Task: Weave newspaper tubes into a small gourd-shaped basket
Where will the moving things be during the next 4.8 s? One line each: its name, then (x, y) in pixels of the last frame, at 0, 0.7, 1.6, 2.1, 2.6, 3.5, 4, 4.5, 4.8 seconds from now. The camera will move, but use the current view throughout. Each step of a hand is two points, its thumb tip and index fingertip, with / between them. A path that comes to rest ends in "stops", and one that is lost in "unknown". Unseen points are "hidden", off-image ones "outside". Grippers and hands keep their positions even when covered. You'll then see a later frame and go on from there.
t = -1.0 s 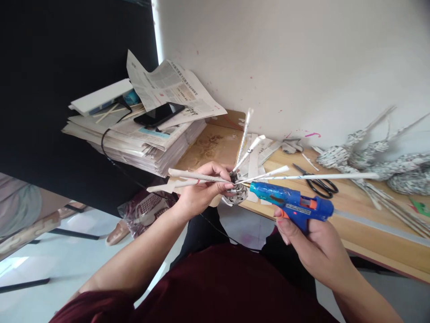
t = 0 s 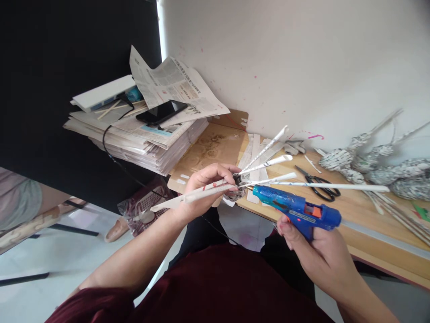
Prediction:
small half-woven newspaper basket with spokes: (235, 188) (236, 188) (226, 161) (267, 161) (301, 160) (293, 160) stops
blue hot glue gun: (299, 208) (297, 207) (231, 154) stops
left hand: (237, 189)/(232, 186) (240, 188)/(231, 183) (220, 156)/(210, 154) (272, 148)/(257, 147) (311, 154)/(296, 150) (301, 156)/(288, 149) (300, 158)/(288, 152) (301, 159)/(290, 153) (302, 163)/(292, 156)
right hand: (281, 220)/(279, 227) (280, 220)/(277, 226) (223, 148)/(226, 151) (283, 155)/(277, 157) (309, 157)/(310, 158) (300, 160)/(303, 160) (298, 160)/(297, 160) (300, 159)/(299, 159) (294, 160)/(296, 164)

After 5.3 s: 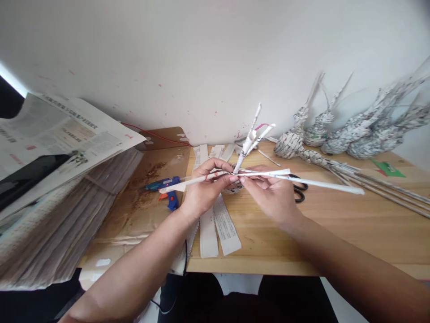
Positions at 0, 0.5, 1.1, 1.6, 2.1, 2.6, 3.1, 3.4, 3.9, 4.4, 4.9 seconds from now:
right hand: (239, 178)/(241, 175) (240, 181)/(238, 177) (239, 179)/(239, 176) (240, 178)/(242, 173) (238, 178)/(241, 176) (239, 178)/(240, 177) (242, 178)/(244, 176) (242, 178)/(243, 176) (242, 183)/(236, 179) (241, 179)/(236, 174) (245, 185)/(230, 186)

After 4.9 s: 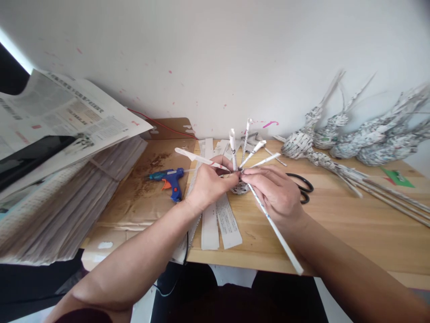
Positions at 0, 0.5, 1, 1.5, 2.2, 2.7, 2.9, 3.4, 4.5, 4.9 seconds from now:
small half-woven newspaper basket with spokes: (240, 183) (240, 182) (239, 179) (240, 180) (242, 181) (242, 181) (242, 181) (241, 182) (245, 176) (246, 171)
left hand: (241, 175)/(232, 173) (248, 175)/(234, 167) (240, 168)/(237, 155) (250, 174)/(240, 163) (245, 175)/(237, 170) (244, 174)/(235, 172) (244, 174)/(234, 173) (240, 175)/(237, 172) stops
right hand: (253, 181)/(237, 182) (244, 169)/(240, 171) (245, 166)/(246, 164) (246, 165)/(243, 166) (250, 166)/(247, 163) (250, 172)/(243, 170) (249, 174)/(244, 170) (245, 177)/(244, 174) (257, 160)/(254, 174) (252, 165)/(252, 170)

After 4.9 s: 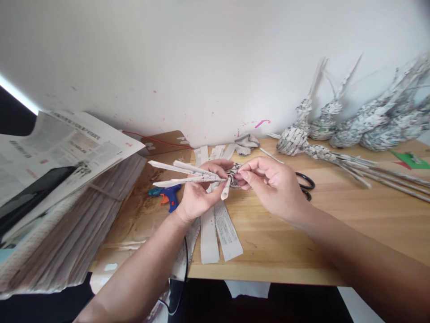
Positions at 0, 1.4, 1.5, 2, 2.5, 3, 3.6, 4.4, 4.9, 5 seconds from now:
left hand: (231, 184)/(227, 180) (229, 177)/(228, 172) (229, 177)/(228, 173) (230, 176)/(224, 172) (230, 179)/(228, 173) (232, 183)/(227, 179) (226, 175)/(220, 175) (231, 179)/(227, 175) (234, 183)/(234, 181) (234, 183)/(233, 180)
right hand: (239, 171)/(241, 176) (237, 180)/(227, 176) (237, 180)/(228, 176) (238, 181)/(226, 173) (236, 181)/(229, 179) (235, 179)/(234, 180) (236, 174)/(236, 173) stops

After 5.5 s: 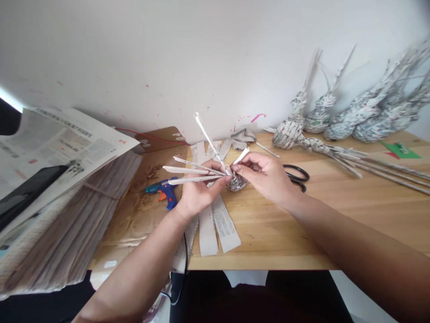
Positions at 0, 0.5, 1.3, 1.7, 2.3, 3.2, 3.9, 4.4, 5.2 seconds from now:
left hand: (233, 178)/(228, 173) (230, 175)/(229, 172) (229, 176)/(227, 175) (229, 176)/(227, 171) (231, 174)/(228, 172) (244, 162)/(236, 153) (235, 158)/(228, 162) (238, 156)/(228, 160) (245, 167)/(235, 164)
right hand: (231, 166)/(235, 171) (232, 166)/(235, 169) (231, 169)/(230, 169) (231, 169)/(232, 172) (235, 179)/(234, 179) (232, 176)/(230, 156) (234, 175)/(229, 168) (237, 174)/(237, 175) (243, 157)/(249, 160)

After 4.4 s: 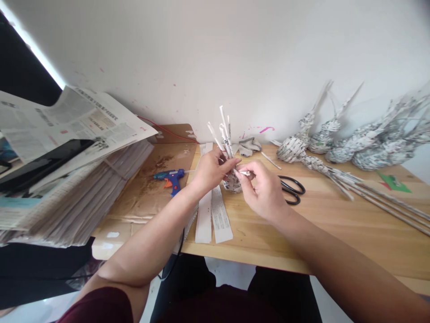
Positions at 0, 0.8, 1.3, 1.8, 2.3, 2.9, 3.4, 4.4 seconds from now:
small half-woven newspaper basket with spokes: (232, 179) (237, 177) (238, 180) (245, 184) (236, 177) (238, 176) stops
left hand: (243, 160)/(233, 162) (248, 170)/(239, 167) (246, 171)/(237, 173) (250, 178)/(246, 180) (238, 162)/(231, 166) (241, 164)/(236, 163) (241, 170)/(233, 166) (239, 160)/(228, 166)
right hand: (240, 174)/(240, 175) (247, 162)/(252, 165) (244, 160)/(250, 163) (240, 160)/(247, 168) (243, 169)/(239, 159) (233, 176)/(232, 169) (234, 177)/(231, 170) (238, 176)/(234, 168)

